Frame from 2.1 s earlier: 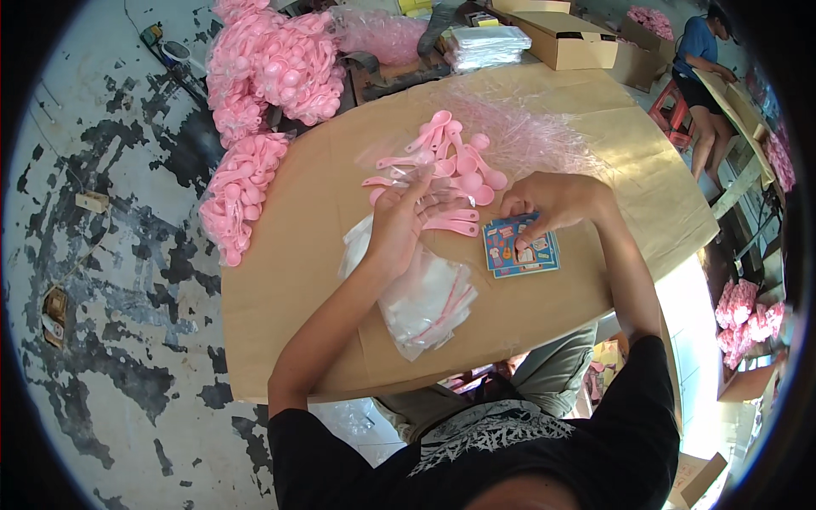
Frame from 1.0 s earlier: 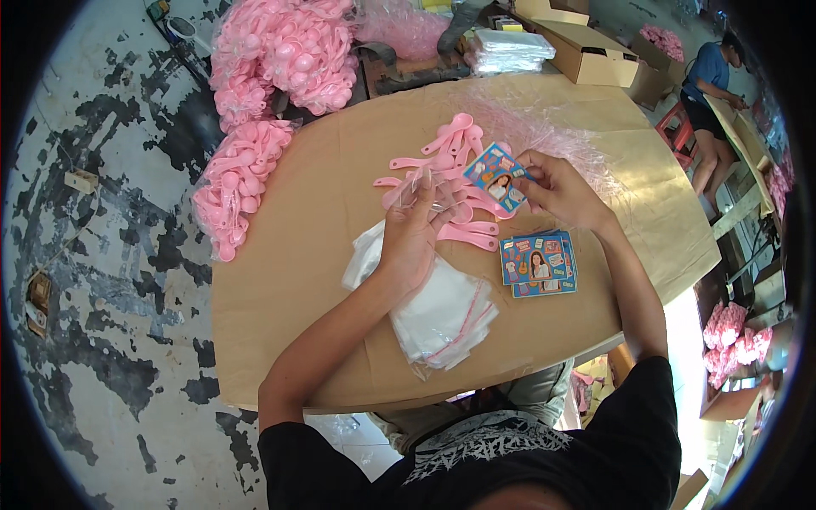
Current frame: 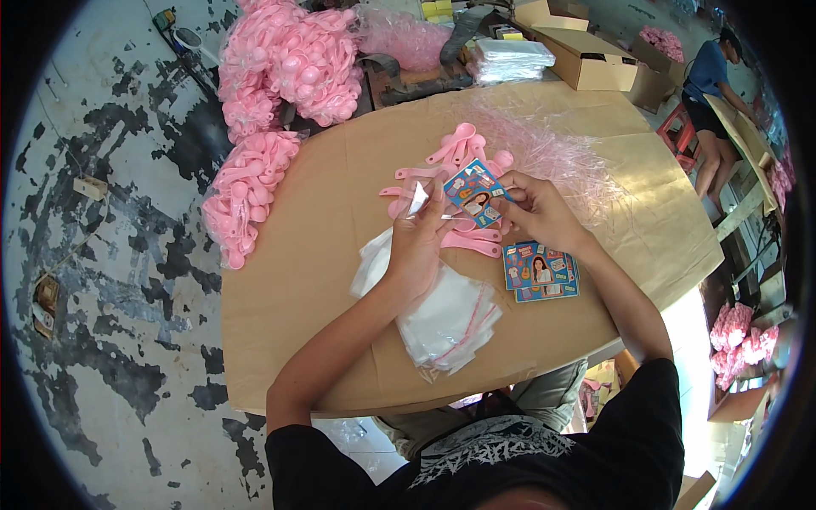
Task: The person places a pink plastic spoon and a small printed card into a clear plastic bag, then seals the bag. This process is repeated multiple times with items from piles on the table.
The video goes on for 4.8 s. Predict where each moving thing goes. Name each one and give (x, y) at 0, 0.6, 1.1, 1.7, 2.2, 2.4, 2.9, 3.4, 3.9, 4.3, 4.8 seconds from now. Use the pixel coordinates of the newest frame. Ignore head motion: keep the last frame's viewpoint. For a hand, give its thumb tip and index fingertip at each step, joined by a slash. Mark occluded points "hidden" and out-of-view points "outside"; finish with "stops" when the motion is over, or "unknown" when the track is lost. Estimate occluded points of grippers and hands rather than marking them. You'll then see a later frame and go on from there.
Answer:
blue printed card: (478, 193) (458, 196) (439, 213) (404, 204) (414, 205) (495, 153) (473, 221) (473, 237) (475, 257) stops
clear plastic bag: (431, 204) (454, 201) (462, 218) (431, 203) (444, 205) (533, 149) (465, 206) (463, 209) (471, 232) stops
pink plastic spoon: hidden hidden hidden (504, 204) (476, 204) (551, 152) (459, 213) (460, 199) (470, 224) (466, 227) (460, 221)
left hand: (438, 189)/(447, 180) (481, 218)/(480, 199) (471, 211)/(466, 189) (421, 186)/(427, 169) (434, 188)/(450, 169) (447, 190)/(462, 176) (496, 234)/(479, 189) (470, 208)/(497, 202) (446, 194)/(466, 182) (449, 200)/(454, 179) (445, 197)/(458, 178)
right hand: (498, 206)/(491, 198) (485, 213)/(479, 216) (491, 207)/(483, 211) (515, 210)/(513, 205) (503, 204)/(492, 193) (584, 140)/(575, 138) (463, 169)/(468, 173) (449, 154)/(442, 141) (471, 166)/(462, 151) (459, 185)/(452, 174) (523, 107)/(518, 111)

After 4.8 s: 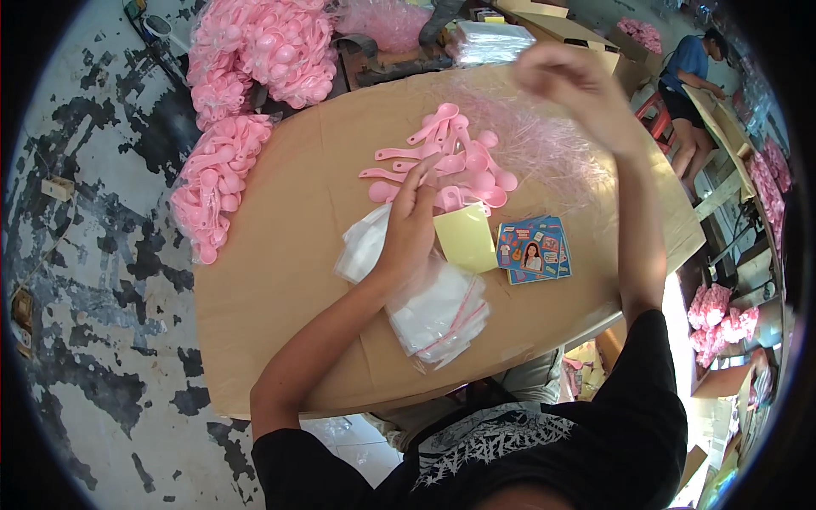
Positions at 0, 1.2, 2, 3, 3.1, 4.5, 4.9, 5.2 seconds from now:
blue printed card: (465, 238) (470, 225) (474, 219) (483, 232) (486, 232) hidden hidden hidden
clear plastic bag: (459, 217) (467, 205) (470, 202) (481, 224) (483, 223) hidden hidden hidden
pink plastic spoon: (451, 201) (471, 184) (467, 177) (478, 191) (479, 189) hidden hidden hidden
clear plastic bag: hidden hidden hidden hidden (425, 295) (428, 292) (428, 263) (456, 185)
left hand: (436, 176)/(448, 156) (448, 174)/(462, 168) (443, 173)/(455, 163) (458, 193)/(453, 200) (470, 203)/(454, 202) (426, 198)/(448, 185) (398, 186)/(435, 180) (433, 208)/(439, 205)
right hand: (530, 83)/(522, 87) (475, 182)/(463, 171) (486, 173)/(469, 160) (506, 187)/(495, 189) (510, 177)/(500, 177) (449, 271)/(459, 251) (462, 254)/(464, 251) (494, 177)/(482, 175)

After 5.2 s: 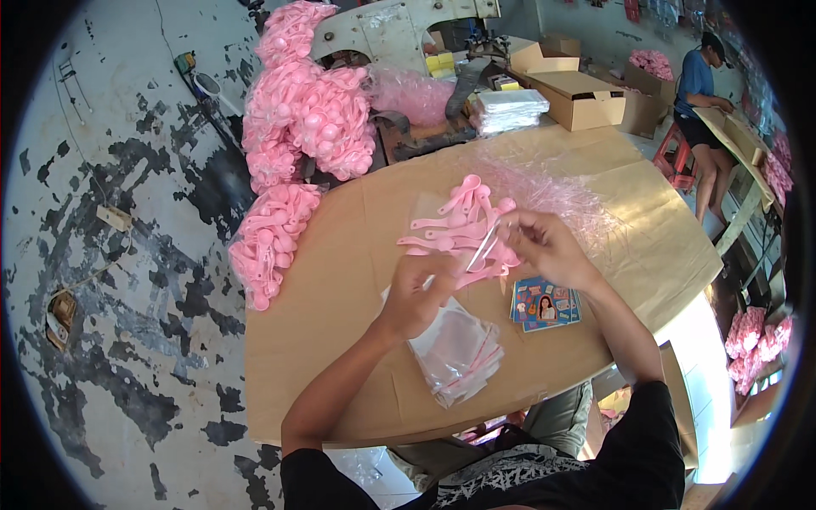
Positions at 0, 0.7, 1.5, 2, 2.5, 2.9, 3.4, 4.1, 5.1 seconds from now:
blue printed card: (547, 302) (547, 302) (493, 249) (466, 247) (445, 261) (393, 238) (392, 234) (557, 188) (484, 252)
clear plastic bag: (467, 249) (457, 267) (421, 242) (448, 245) (464, 264) (424, 240) (431, 232) (556, 167) (480, 229)
pink plastic spoon: hidden hidden hidden hidden hidden hidden (483, 227) (548, 174) (485, 224)
left hand: (447, 269)/(455, 266) (446, 229)/(466, 219) (440, 228)/(447, 221) (464, 245)/(465, 235) (475, 266)/(476, 231) (424, 229)/(419, 204) (411, 219)/(410, 200) (496, 214)/(475, 176) (459, 195)/(475, 193)
right hand: (499, 240)/(490, 238) (515, 274)/(509, 259) (500, 239)/(494, 239) (486, 263)/(480, 260) (482, 259)/(483, 268) (501, 271)/(496, 260) (513, 222)/(503, 226) (539, 124)/(550, 132) (471, 190)/(468, 187)

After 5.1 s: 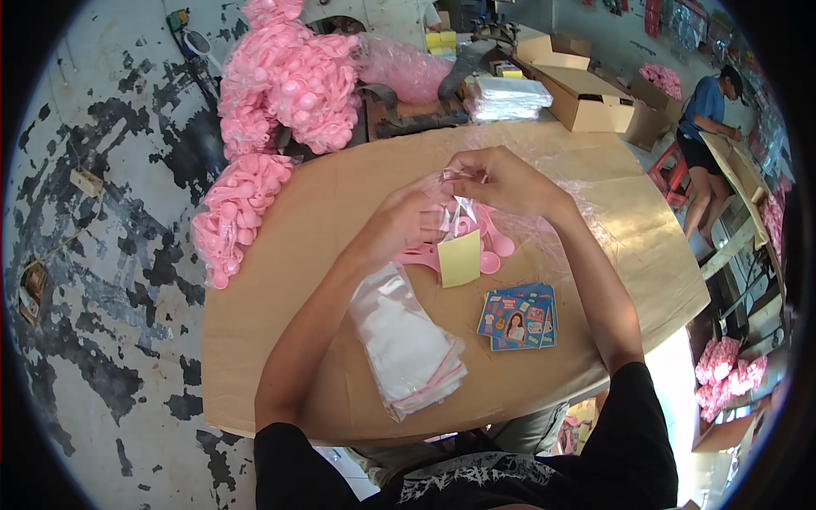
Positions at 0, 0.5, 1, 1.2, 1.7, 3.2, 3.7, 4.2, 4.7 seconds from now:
blue printed card: (459, 259) (456, 260) (441, 278) (443, 279) (470, 253) (431, 228) (433, 214) (438, 219) (444, 236)
clear plastic bag: (458, 232) (451, 240) (442, 258) (444, 258) (462, 233) (427, 208) (428, 194) (436, 206) (442, 226)
pink plastic spoon: (464, 227) (449, 230) (445, 240) (449, 239) hidden (430, 188) (428, 171) (431, 170) (439, 187)
left hand: (438, 191)/(457, 190) (423, 192)/(444, 189) (426, 215)/(443, 216) (426, 216)/(444, 212) (437, 204)/(453, 188) (433, 189)/(436, 183) (401, 158)/(420, 158) (406, 165)/(420, 153) (414, 197)/(412, 199)
right hand: (452, 187)/(450, 182) (442, 192)/(436, 179) (442, 198)/(435, 189) (441, 196)/(436, 189) (525, 124)/(513, 131) (503, 164)/(487, 155) (445, 166)/(432, 158) (454, 162)/(435, 150) (479, 178)/(453, 183)

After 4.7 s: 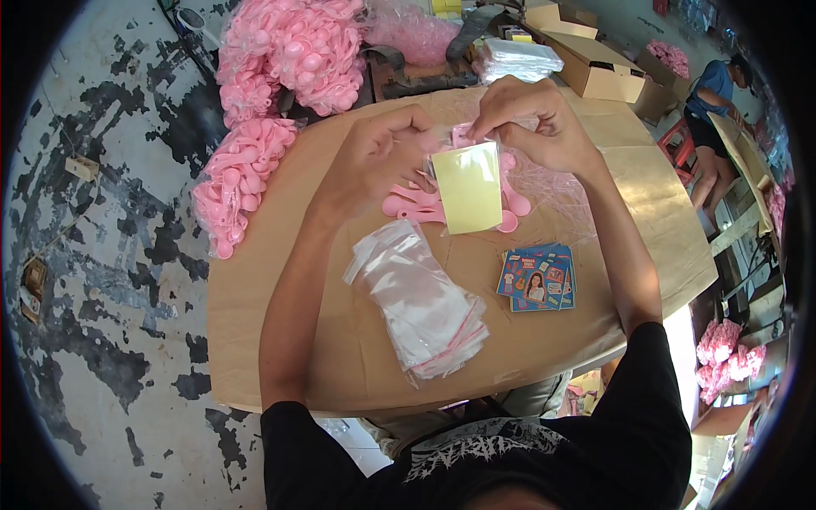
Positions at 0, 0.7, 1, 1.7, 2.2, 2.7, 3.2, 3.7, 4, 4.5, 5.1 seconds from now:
blue printed card: (468, 189) (635, 346) hidden hidden hidden hidden hidden hidden hidden hidden hidden
clear plastic bag: (465, 178) (629, 337) hidden hidden hidden hidden hidden hidden hidden hidden hidden
pink plastic spoon: (463, 138) (624, 319) hidden hidden hidden hidden hidden hidden hidden hidden hidden
blue printed card: (533, 280) (533, 280) (533, 280) (533, 280) (526, 281) (510, 196) (496, 210) (475, 196) (439, 196) (399, 165) (383, 153)
clear plastic bag: (418, 300) (418, 300) (424, 300) (488, 232) (445, 186) (433, 181) (452, 188) (475, 197) (461, 203) (433, 173) (422, 157)
left hand: (438, 147)/(436, 149) (387, 236)/(381, 225) (417, 300)/(419, 290) (446, 304)/(454, 277) (473, 169)/(481, 159) (457, 165)/(459, 155) (469, 181)/(459, 158) (459, 173)/(474, 148) (462, 196)/(463, 157) (435, 167)/(435, 141) (410, 148)/(412, 122)
right hand: (503, 130)/(477, 134) (628, 297)/(610, 282) (456, 290)/(472, 278) (508, 209)/(495, 208) (535, 281)/(533, 257) (515, 188)/(505, 183) (500, 215)/(495, 213) (491, 206)/(484, 209) (502, 196)/(501, 212) (498, 215)/(499, 198) (531, 165)/(527, 145)

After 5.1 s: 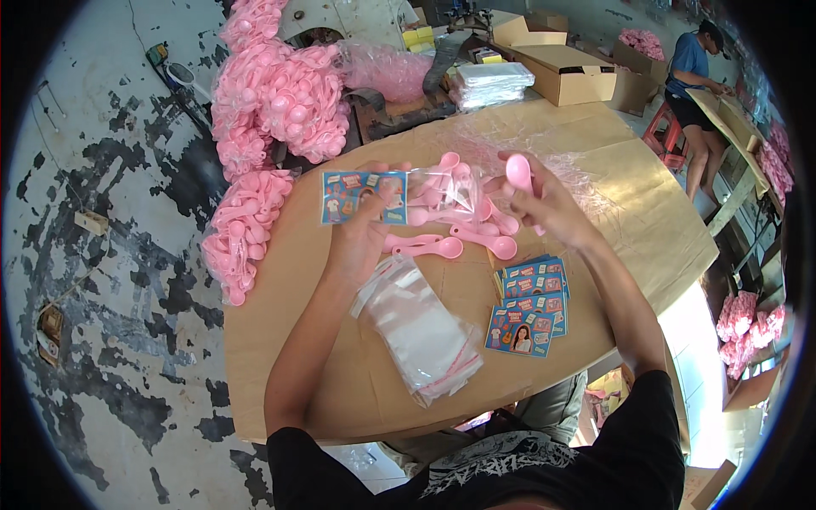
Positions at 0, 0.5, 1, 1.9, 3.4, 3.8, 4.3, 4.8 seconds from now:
blue printed card: (365, 198) (360, 193) (403, 216) (459, 223) (427, 226) (418, 204) (423, 192) (418, 190)
clear plastic bag: (400, 196) (401, 192) (435, 214) (457, 172) (428, 202) (415, 178) (422, 168) (419, 167)
pink plastic spoon: (525, 189) (524, 189) (474, 213) (445, 201) (410, 188) (401, 170) (405, 152) (398, 149)
left hand: (389, 189)/(388, 165) (381, 185)/(374, 164) (426, 208)/(423, 181) (474, 201)/(478, 182) (391, 144)/(411, 147) (377, 129)/(401, 130) (389, 136)/(408, 127) (380, 137)/(398, 126)
right hand: (504, 186)/(500, 167) (508, 197)/(498, 185) (497, 213)/(492, 219) (460, 97)/(463, 104) (555, 52)/(544, 61) (499, 99)/(488, 86) (430, 134)/(418, 124) (439, 136)/(425, 132)

